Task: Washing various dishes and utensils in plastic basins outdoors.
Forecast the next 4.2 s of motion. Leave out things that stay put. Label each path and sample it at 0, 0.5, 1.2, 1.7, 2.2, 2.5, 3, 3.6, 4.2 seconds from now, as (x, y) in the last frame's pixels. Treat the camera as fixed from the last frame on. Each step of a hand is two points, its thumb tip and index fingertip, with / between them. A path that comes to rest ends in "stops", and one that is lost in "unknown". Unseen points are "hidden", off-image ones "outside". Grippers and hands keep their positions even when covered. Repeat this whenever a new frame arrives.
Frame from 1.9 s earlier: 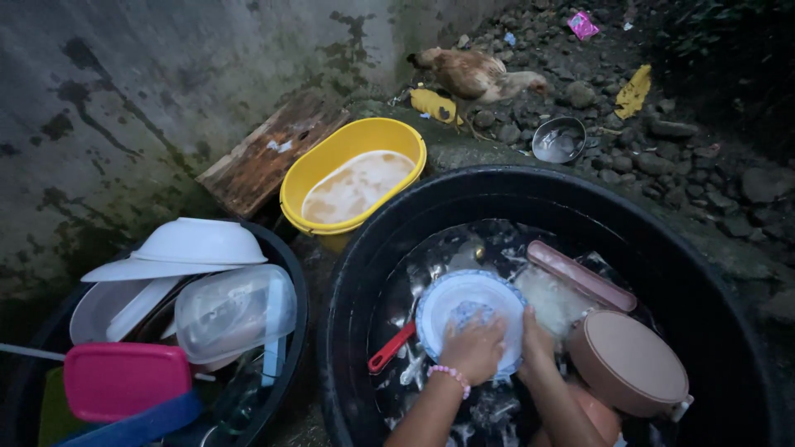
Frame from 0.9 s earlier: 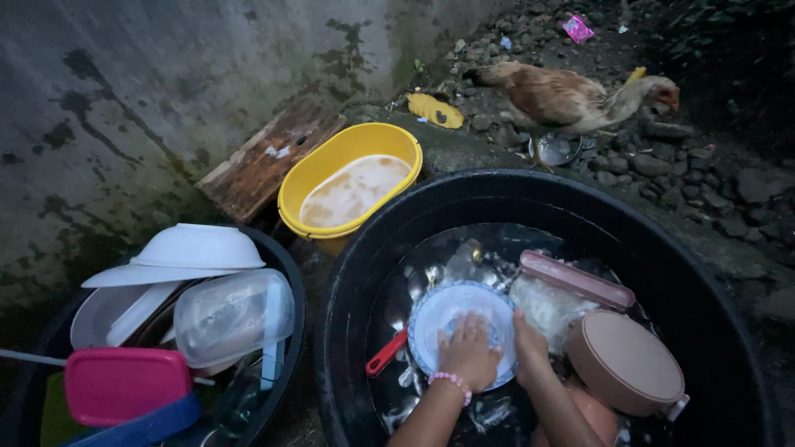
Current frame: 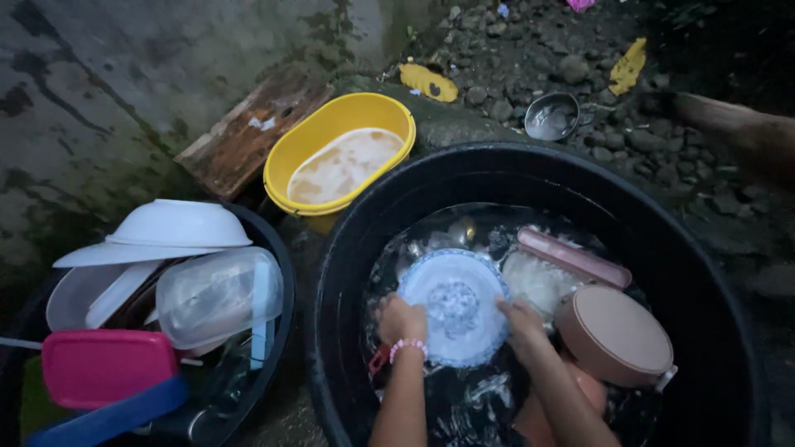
white plate with blue pattern: (452, 307) (478, 287) (482, 281) (482, 280) (493, 276) (492, 275) (502, 273) (496, 276) (497, 269)
left hand: (421, 306)/(400, 300) (437, 260)/(423, 262) (416, 254)/(433, 251) (421, 249)/(439, 249) (401, 251)/(432, 259) (401, 249)/(433, 257) (398, 253)/(433, 256) (402, 279)/(416, 280) (407, 279)/(414, 286)
right hand: (497, 303)/(497, 304) (539, 266)/(526, 272) (557, 270)/(535, 263) (558, 273)/(538, 269) (574, 273)/(552, 263) (573, 273)/(549, 265) (580, 272)/(557, 264) (573, 264)/(550, 260) (578, 262)/(551, 258)

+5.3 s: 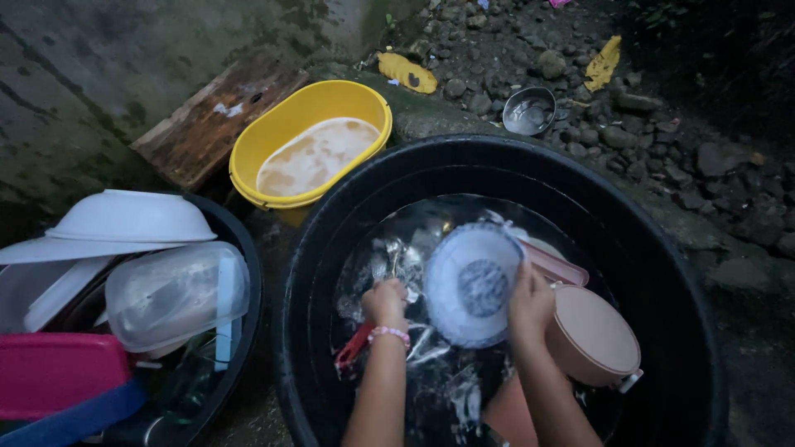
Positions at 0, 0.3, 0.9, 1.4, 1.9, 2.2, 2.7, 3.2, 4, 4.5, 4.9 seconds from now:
white plate with blue pattern: (477, 286) (461, 295) (476, 265) (449, 265) (383, 271) (359, 263) (140, 290) (140, 342) (123, 355) stops
metal spatula with red handle: (360, 338) (360, 338) (360, 338) (360, 338) (360, 338) (360, 338) (360, 338) (360, 338) (377, 330) (462, 276) (449, 280)
left hand: (388, 280)/(394, 285) (367, 270)/(391, 268) (384, 268)/(407, 273) (422, 289)/(426, 279) (361, 257)/(385, 244) (258, 268)/(305, 235) (54, 324)/(74, 309) (69, 364)/outside (400, 308)/(377, 300) (469, 279)/(450, 285) (458, 288)/(424, 291)
right hand: (527, 263)/(522, 268) (527, 279)/(513, 281) (541, 264)/(515, 252) (497, 266)/(492, 255) (440, 301)/(416, 293) (423, 294)/(406, 284) (272, 354)/(248, 334) (240, 382)/(229, 356) (439, 342)/(446, 327) (515, 253)/(528, 255) (541, 248)/(542, 240)

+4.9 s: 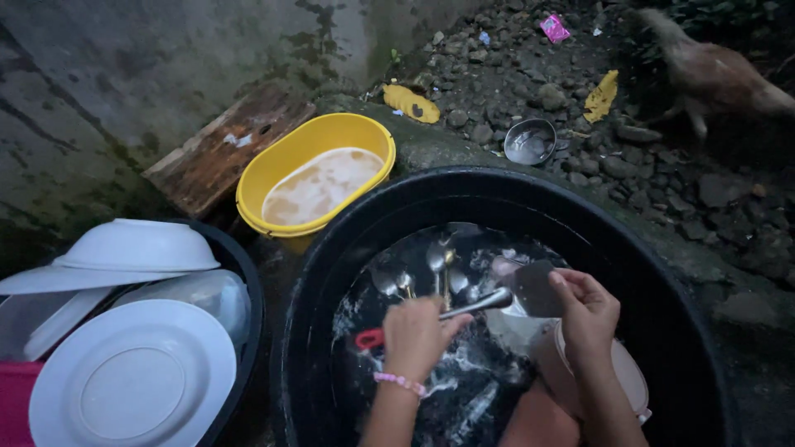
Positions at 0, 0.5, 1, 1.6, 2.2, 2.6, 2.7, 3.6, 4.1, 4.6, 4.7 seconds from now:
metal spatula with red handle: (462, 310) (444, 285) (444, 297) (419, 309) (443, 293) (397, 285) (371, 289) (23, 371) (21, 396) outside outside
long pink cutlery case: (507, 267) (507, 267) (507, 267) (533, 259) (477, 289) (437, 305) (439, 305) (398, 317) (398, 311) (408, 304) (412, 305)
left hand: (472, 320)/(436, 321) (443, 296)/(419, 298) (441, 306)/(417, 313) (416, 332)/(403, 324) (452, 302)/(439, 321) (415, 284)/(414, 303) (389, 277)/(396, 296) (35, 336)/(57, 317) (56, 346)/(84, 321) (215, 287)/(240, 279) (307, 275)/(313, 277)
right hand: (554, 278)/(555, 270) (526, 300)/(523, 278) (531, 285)/(526, 268) (534, 304)/(546, 276) (491, 326)/(488, 302) (459, 352)/(454, 316) (457, 352)/(457, 318) (412, 349)/(420, 295) (404, 340)/(427, 291) (403, 324)/(436, 291) (406, 319)/(435, 294)

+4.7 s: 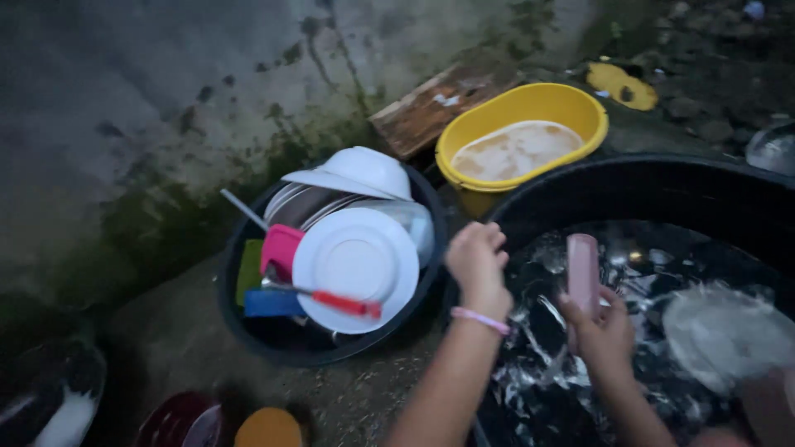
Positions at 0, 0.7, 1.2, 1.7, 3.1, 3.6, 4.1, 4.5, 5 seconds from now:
metal spatula with red handle: (311, 293) (311, 293) (311, 293) (311, 293) (311, 293) (311, 293) (311, 293) (311, 293) (323, 355)
long pink cutlery case: (581, 286) (590, 314) (619, 273) (670, 290) (303, 207) stops
pink lunch container with steel lining: (768, 410) (768, 410) (768, 410) (768, 410) outside (668, 311) (611, 297) (579, 270) (596, 275)
left hand: (484, 230)/(486, 234) (581, 323)/(574, 323) (615, 285)/(617, 271) (638, 298)/(637, 277) (385, 229)/(379, 215) (594, 332)/(578, 321) (554, 337)/(544, 323) (539, 333)/(534, 310) (437, 287)/(441, 260)
right hand: (565, 302)/(603, 291) (586, 348)/(597, 334) (615, 320)/(612, 304) (744, 331)/(728, 313) (725, 389)/(778, 352) (684, 330)/(735, 290) (620, 335)/(695, 318) (604, 281)/(605, 228) (453, 274)/(445, 253)

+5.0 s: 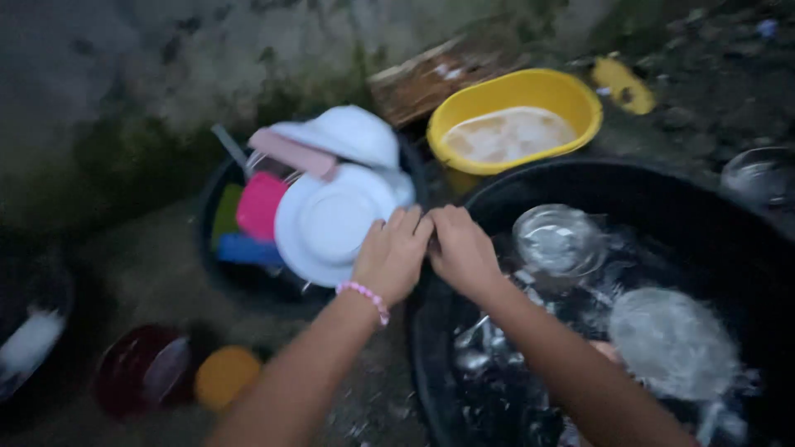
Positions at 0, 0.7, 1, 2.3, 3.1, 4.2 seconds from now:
metal spatula with red handle: (298, 310) (288, 359) (296, 427) (374, 350) (357, 369) hidden
left hand: (418, 252)/(427, 227) (309, 365)/(303, 362) (316, 389)/(311, 376) (390, 319)/(391, 333) (398, 330)/(406, 328) (301, 277)/(308, 263)
right hand: (435, 242)/(431, 221) (343, 363)/(338, 350) (344, 357)/(340, 346) (469, 296)/(461, 296) (413, 302)/(403, 303) (479, 303)/(474, 297)

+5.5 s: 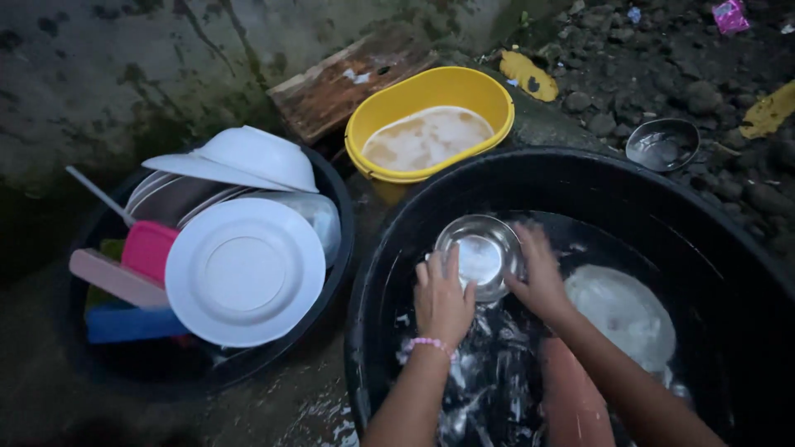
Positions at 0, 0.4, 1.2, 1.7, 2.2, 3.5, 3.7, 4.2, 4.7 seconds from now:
pink lunch container with steel lining: (478, 257) (487, 280) (504, 333) (493, 310) (481, 327) (128, 234) (178, 219) (170, 217) (178, 221)
salmon pink tumbler: (575, 395) (575, 395) (575, 395) (575, 395) (575, 395) (575, 395) (575, 395) (575, 395) (589, 435)
left hand: (474, 285)/(456, 254) (467, 305)/(462, 299) (524, 366)/(523, 320) (474, 331)/(440, 325) (459, 334)/(461, 323) (158, 266)/(151, 213) (180, 262)/(149, 196) (194, 239)/(155, 206) (193, 231)/(147, 199)
right hand: (509, 271)/(520, 229) (514, 270)/(513, 261) (537, 330)/(538, 340) (514, 325)/(542, 309) (507, 334)/(506, 344) (480, 321)/(496, 331) (474, 328)/(488, 335) (501, 342)/(505, 333) (539, 392)/(584, 342)

